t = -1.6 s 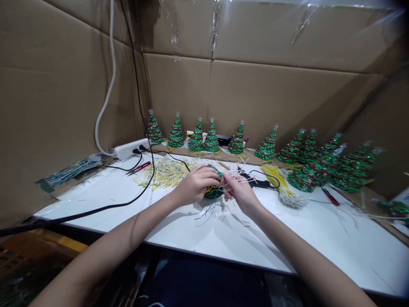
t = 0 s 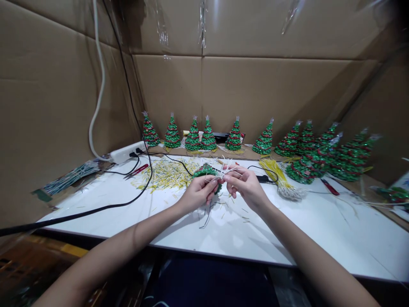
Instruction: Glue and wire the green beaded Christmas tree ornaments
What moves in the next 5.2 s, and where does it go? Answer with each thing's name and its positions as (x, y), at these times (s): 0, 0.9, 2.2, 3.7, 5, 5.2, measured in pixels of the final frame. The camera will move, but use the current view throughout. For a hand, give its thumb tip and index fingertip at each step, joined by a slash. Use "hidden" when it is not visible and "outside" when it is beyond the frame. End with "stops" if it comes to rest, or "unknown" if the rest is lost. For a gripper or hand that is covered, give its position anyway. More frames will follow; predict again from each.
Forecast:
bunch of white wires: (222, 177) (215, 185) (217, 188) (216, 189) (215, 184) (216, 183)
left hand: (221, 181)/(221, 188) (220, 182)/(218, 191) (221, 185)/(219, 194) (221, 190)/(218, 199) (215, 185)/(214, 190) (214, 185)/(213, 190)
right hand: (225, 178)/(224, 171) (245, 166)/(244, 172) (235, 174)/(233, 173) (250, 168)/(250, 165) (238, 176)/(238, 179) (245, 169)/(246, 172)

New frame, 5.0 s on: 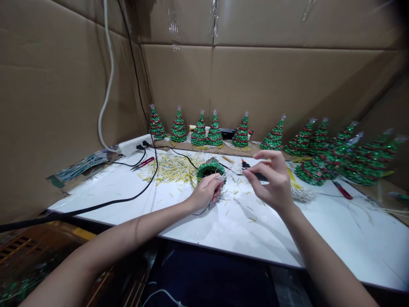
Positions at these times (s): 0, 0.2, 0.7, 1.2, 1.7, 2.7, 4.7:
right hand: (246, 173)/(247, 176) (254, 166)/(256, 170) (250, 173)/(248, 170) (254, 165)/(253, 165) (254, 169)/(250, 162) (240, 170)/(239, 174) (255, 169)/(258, 157)

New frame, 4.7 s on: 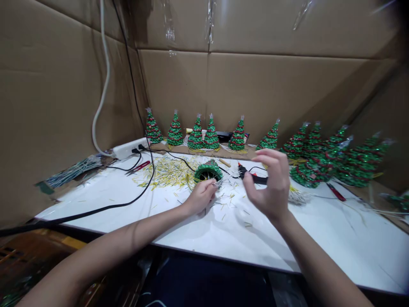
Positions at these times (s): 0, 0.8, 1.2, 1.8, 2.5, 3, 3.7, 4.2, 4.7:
right hand: (250, 173)/(252, 162) (204, 276)/(197, 276) (241, 171)/(240, 171) (255, 156)/(252, 164) (234, 176)/(232, 174) (232, 177)/(228, 168) (245, 163)/(240, 165) (237, 168)/(232, 165) (234, 171)/(231, 170)

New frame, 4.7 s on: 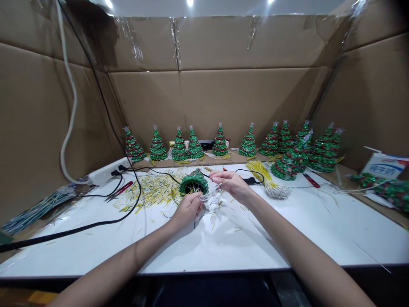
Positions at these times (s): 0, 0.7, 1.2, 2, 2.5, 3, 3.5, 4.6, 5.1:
right hand: (213, 180)/(210, 180) (230, 163)/(232, 166) (214, 192)/(214, 194) (227, 169)/(229, 174) (222, 176)/(216, 186) (219, 185)/(217, 186) (229, 169)/(233, 173) (222, 176)/(224, 177) (225, 171)/(226, 172)

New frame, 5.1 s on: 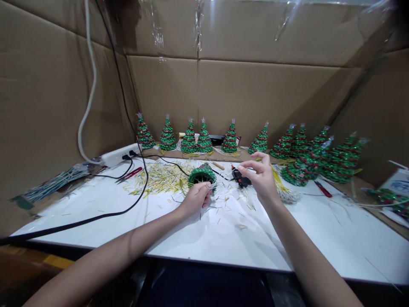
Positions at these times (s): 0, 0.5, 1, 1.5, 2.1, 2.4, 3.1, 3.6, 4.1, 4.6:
bunch of white wires: (210, 188) (207, 189) (205, 183) (207, 182) (213, 178) (213, 178) (210, 182) (212, 181) stops
left hand: (212, 186)/(208, 195) (210, 187)/(205, 195) (207, 185)/(203, 190) (208, 183)/(209, 188) (210, 184)/(211, 180) (206, 179)/(206, 178) (205, 178)/(204, 178) (208, 184)/(208, 180) (209, 185)/(209, 181) (208, 184)/(207, 183)
right hand: (239, 167)/(240, 169) (261, 157)/(259, 158) (241, 169)/(242, 164) (203, 184)/(202, 191) (208, 180)/(214, 194) (207, 180)/(209, 190) stops

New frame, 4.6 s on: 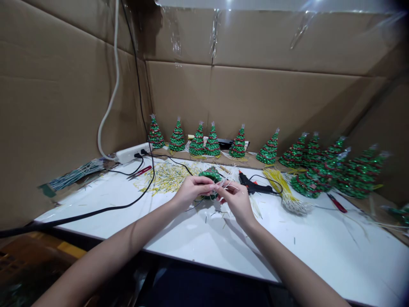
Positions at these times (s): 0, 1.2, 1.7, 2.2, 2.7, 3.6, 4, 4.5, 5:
bunch of white wires: (223, 186) (218, 191) stops
left hand: (216, 186)/(215, 186) (212, 180)/(211, 177) (212, 183)/(210, 178) (214, 184)/(214, 182) (216, 186)/(215, 187) (215, 184)/(214, 184) (216, 184)/(215, 186) stops
right hand: (216, 185)/(216, 191) (210, 190)/(211, 194) (210, 190)/(211, 194) (208, 195)/(208, 198) (209, 195)/(208, 200) (212, 186)/(210, 191) stops

